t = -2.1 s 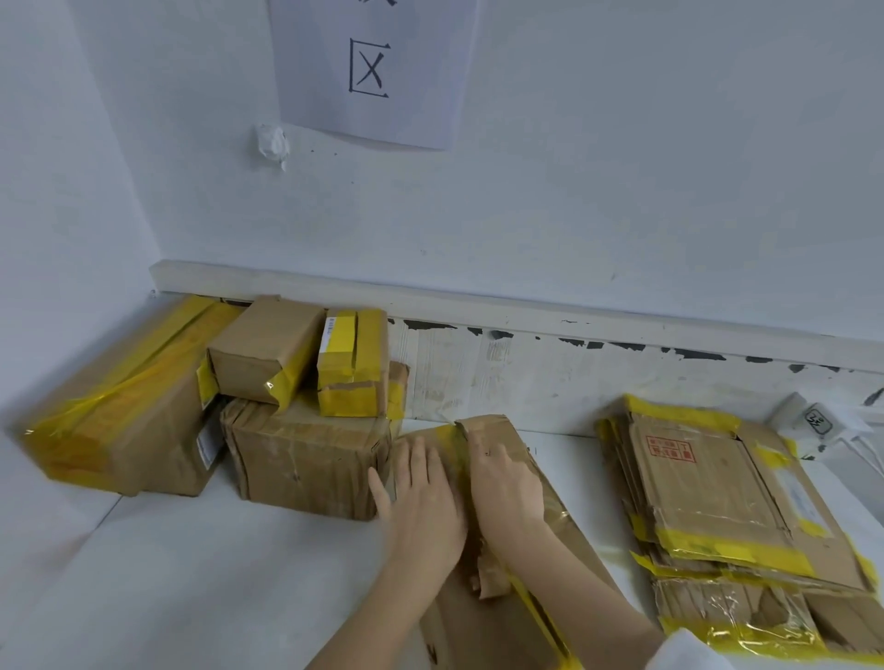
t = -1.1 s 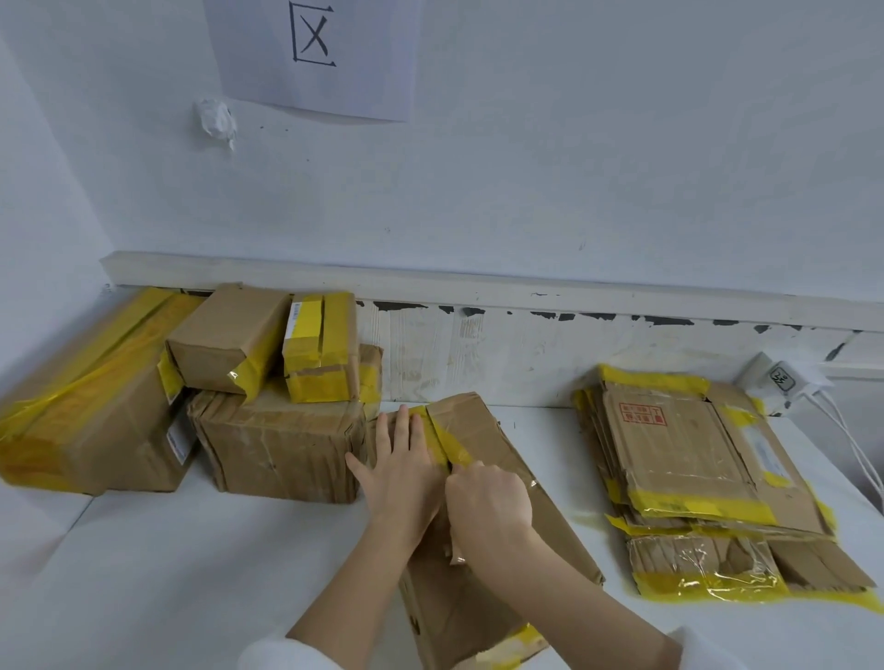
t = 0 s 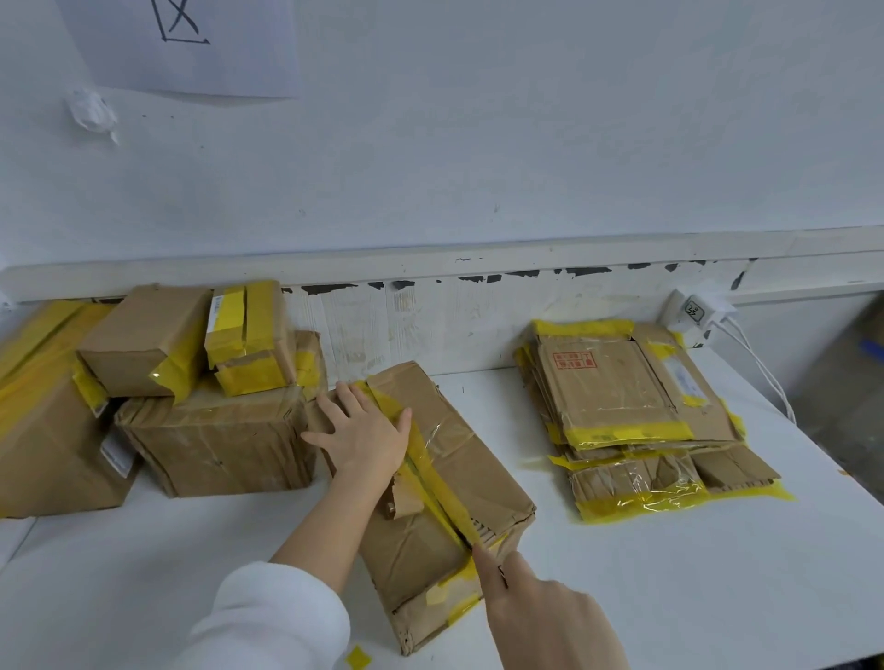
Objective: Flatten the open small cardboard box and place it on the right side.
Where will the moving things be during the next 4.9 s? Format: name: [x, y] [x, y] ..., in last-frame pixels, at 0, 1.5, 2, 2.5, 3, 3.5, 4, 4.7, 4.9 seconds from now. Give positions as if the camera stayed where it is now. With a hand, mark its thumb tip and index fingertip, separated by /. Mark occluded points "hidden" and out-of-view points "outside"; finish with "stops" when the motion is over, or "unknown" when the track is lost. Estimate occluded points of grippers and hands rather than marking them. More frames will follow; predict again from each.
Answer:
cardboard box with yellow tape: [421, 497] [396, 507] [394, 508] [393, 508] [400, 519] [466, 534] [401, 525] [367, 527] [355, 537]
utility knife: [495, 564] [551, 495] [547, 505] [543, 543] [599, 558] [563, 487] [485, 550] [568, 478] [521, 484]
left hand: [405, 402]/[348, 381] [465, 464]/[426, 429] [464, 464]/[426, 428] [462, 464]/[425, 429] [474, 477]/[439, 434] [495, 557]/[496, 480] [400, 493]/[381, 437] [398, 501]/[395, 433] [371, 521]/[383, 450]
right hand: [489, 569]/[486, 558] [561, 494]/[541, 458] [559, 505]/[534, 474] [556, 546]/[528, 499] [609, 579]/[586, 530] [515, 472]/[540, 466] [433, 551]/[450, 550] [576, 487]/[556, 508] [524, 483]/[508, 489]

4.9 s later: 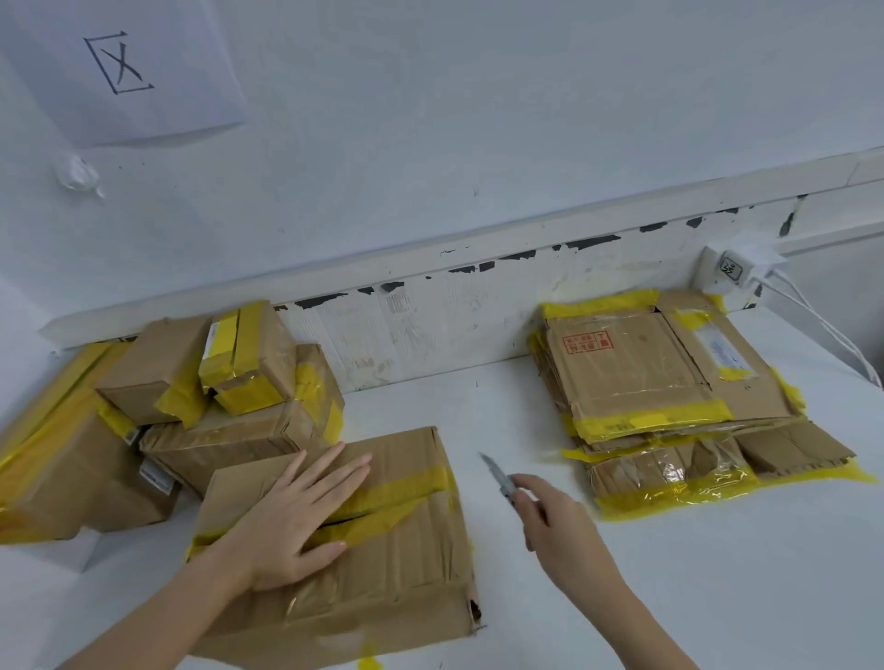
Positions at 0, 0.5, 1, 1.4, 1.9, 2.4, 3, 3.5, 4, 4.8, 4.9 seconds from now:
cardboard box with yellow tape: [338, 550] [335, 545] [331, 547] [330, 548] [327, 552] [332, 547] [395, 520] [397, 523] [388, 529] [387, 524] [380, 524]
utility knife: [508, 488] [474, 478] [475, 507] [480, 536] [529, 526] [520, 522] [527, 601] stops
left hand: [353, 533]/[368, 460] [359, 495]/[351, 440] [357, 497]/[352, 440] [364, 501]/[352, 440] [366, 511]/[360, 439] [373, 486]/[351, 478] [371, 458]/[341, 465] [335, 480]/[329, 487] [389, 483]/[340, 484] [269, 462]/[291, 478] [263, 469]/[284, 472]
right hand: [512, 486]/[495, 493] [483, 475]/[495, 499] [490, 512]/[488, 507] [480, 595]/[481, 563] [554, 599]/[551, 527] [525, 526]/[542, 480] [380, 478]/[431, 420] [391, 482]/[425, 418] [389, 451]/[409, 387] [474, 463]/[500, 481] [448, 469]/[481, 501]

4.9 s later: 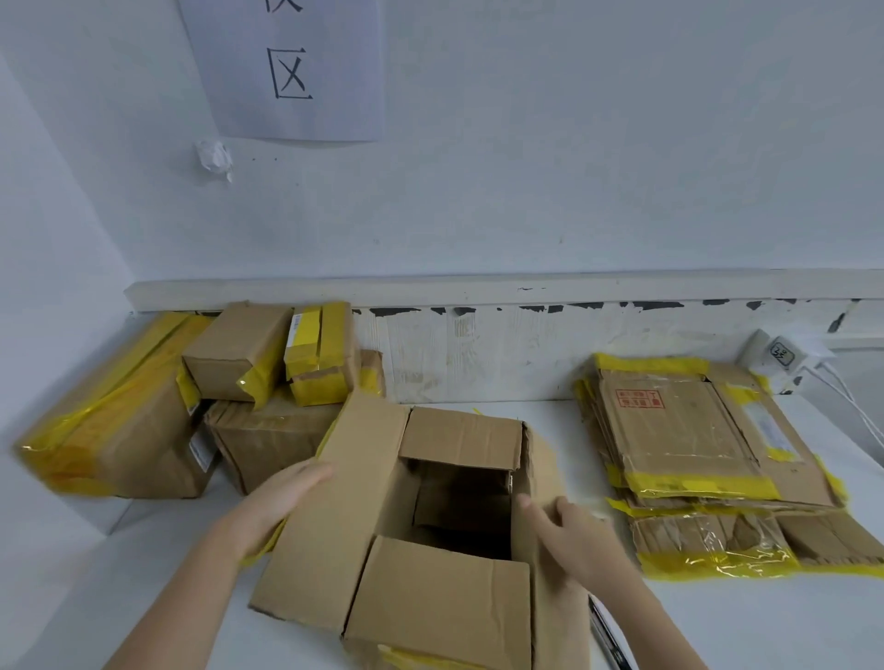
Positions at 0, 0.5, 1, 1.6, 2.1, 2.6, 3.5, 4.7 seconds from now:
cardboard box with yellow tape: [445, 539] [427, 538] [476, 524] [443, 431] [442, 514] [474, 539] [467, 542] [499, 519]
utility knife: [608, 638] [608, 638] [608, 638] [608, 638] [608, 638] [608, 638] [614, 649] [473, 414]
left hand: [338, 462]/[351, 470] [348, 476]/[356, 447] [418, 498]/[406, 441] [330, 424]/[371, 424] [350, 478]/[374, 485] [405, 527]/[353, 481] [403, 456]/[384, 416] [420, 412]/[423, 428]
right hand: [517, 496]/[546, 534] [515, 535]/[504, 539] [537, 529]/[525, 524] [517, 517]/[500, 466] [542, 481]/[503, 508] [596, 473]/[561, 479] [582, 577]/[589, 580] [497, 426]/[487, 419]

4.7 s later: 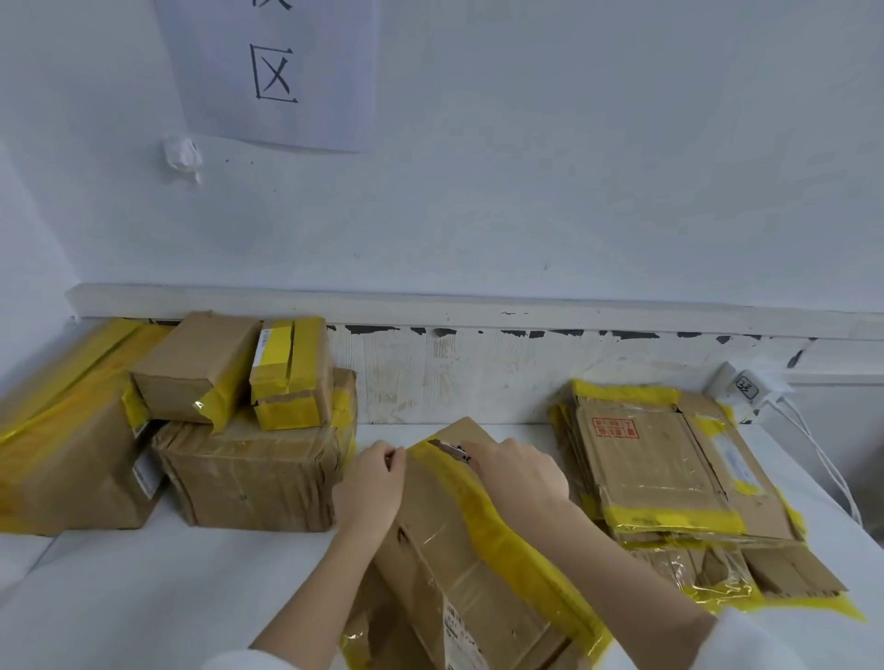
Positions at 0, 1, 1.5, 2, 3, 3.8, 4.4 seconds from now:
cardboard box with yellow tape: [477, 560] [473, 575] [474, 579] [476, 580] [475, 598] [480, 592] [473, 603]
utility knife: [457, 453] [462, 465] [552, 550] [677, 647] [820, 603] [770, 536] [762, 590]
left hand: [396, 441]/[399, 458] [398, 445]/[400, 465] [400, 445]/[400, 461] [392, 452]/[418, 414] [353, 560]/[372, 504] [465, 564]/[453, 491] [462, 553]/[452, 493]
right hand: [478, 460]/[467, 452] [483, 472]/[472, 475] [547, 525]/[525, 532] [644, 607]/[604, 605] [668, 555]/[612, 499] [648, 541]/[614, 510] [672, 602]/[631, 544]

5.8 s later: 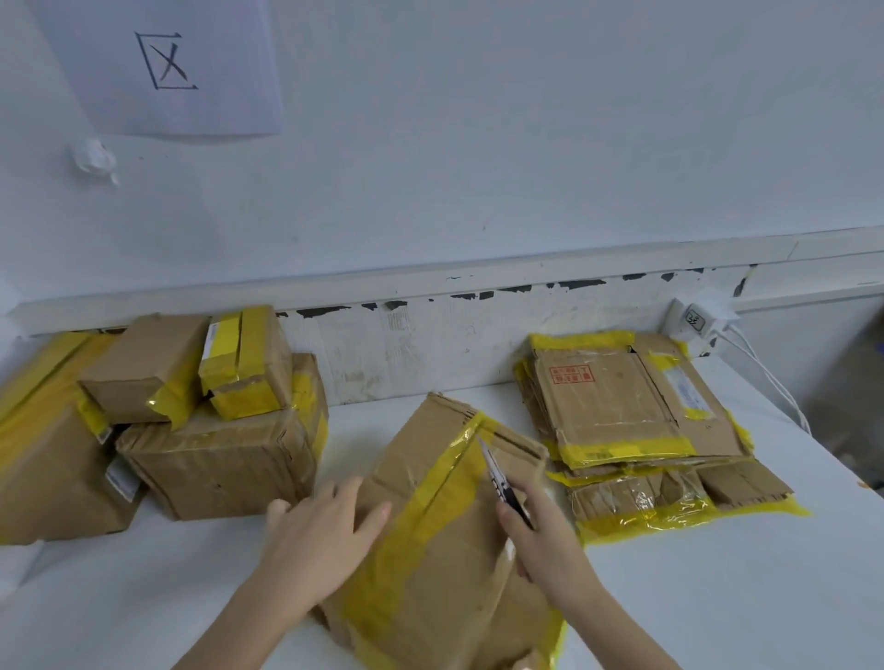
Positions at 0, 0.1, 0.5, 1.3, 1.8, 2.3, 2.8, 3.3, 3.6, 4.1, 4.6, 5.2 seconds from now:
cardboard box with yellow tape: [439, 541] [432, 545] [444, 545] [453, 527] [452, 524] [448, 529] [447, 531] [433, 548] [423, 556] [427, 554] [409, 538] [406, 537]
utility knife: [504, 488] [499, 468] [442, 423] [609, 453] [598, 476] [602, 510] [631, 564] [579, 555] [572, 546] [574, 543] [572, 581] [572, 581]
left hand: [387, 490]/[364, 460] [389, 517]/[374, 458] [465, 623]/[476, 518] [496, 477]/[492, 431] [493, 480]/[489, 433] [491, 482]/[483, 437] [491, 484]/[486, 438] [474, 490]/[454, 444] [458, 479]/[424, 439] [424, 478]/[404, 431] [390, 495]/[348, 453] [388, 505]/[355, 455]
right hand: [498, 500]/[489, 476] [494, 476]/[487, 453] [449, 426]/[438, 406] [612, 455]/[597, 463] [599, 482]/[618, 512] [602, 519]/[609, 552] [633, 565]/[619, 587] [592, 574]/[596, 526] [586, 578]/[586, 540] [578, 538]/[577, 514] [394, 485]/[434, 426] [429, 493]/[433, 428]

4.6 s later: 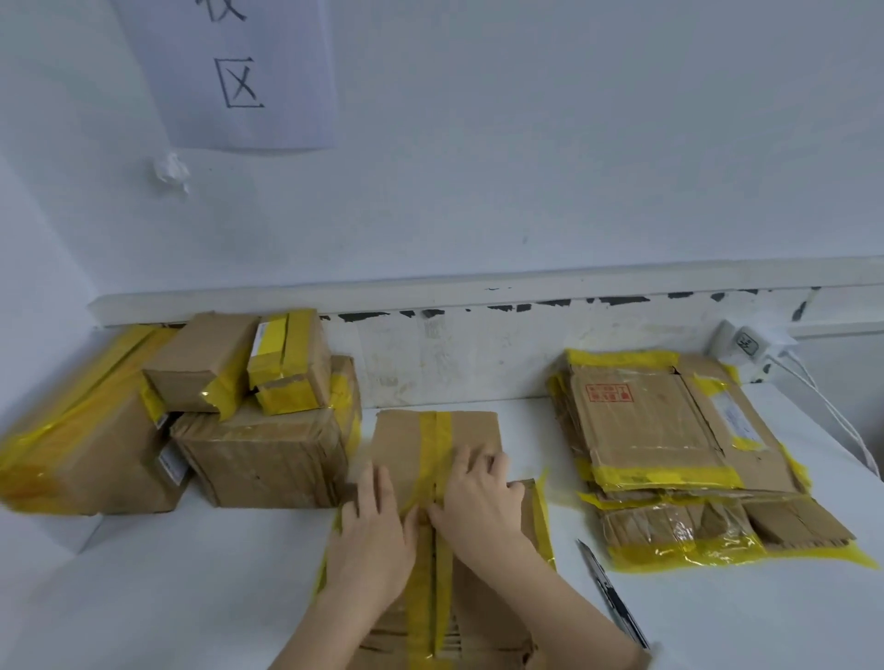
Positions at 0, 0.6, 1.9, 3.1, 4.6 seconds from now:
cardboard box with yellow tape: [435, 546] [432, 544] [442, 542] [427, 525] [403, 498]
left hand: [419, 500]/[380, 455] [416, 510]/[386, 458] [318, 540]/[304, 520] [285, 631]/[275, 630] [255, 541]/[250, 533]
right hand: [423, 491]/[466, 435] [458, 502]/[465, 438] [542, 498]/[559, 475] [480, 375]/[512, 385] [493, 422]/[494, 419]

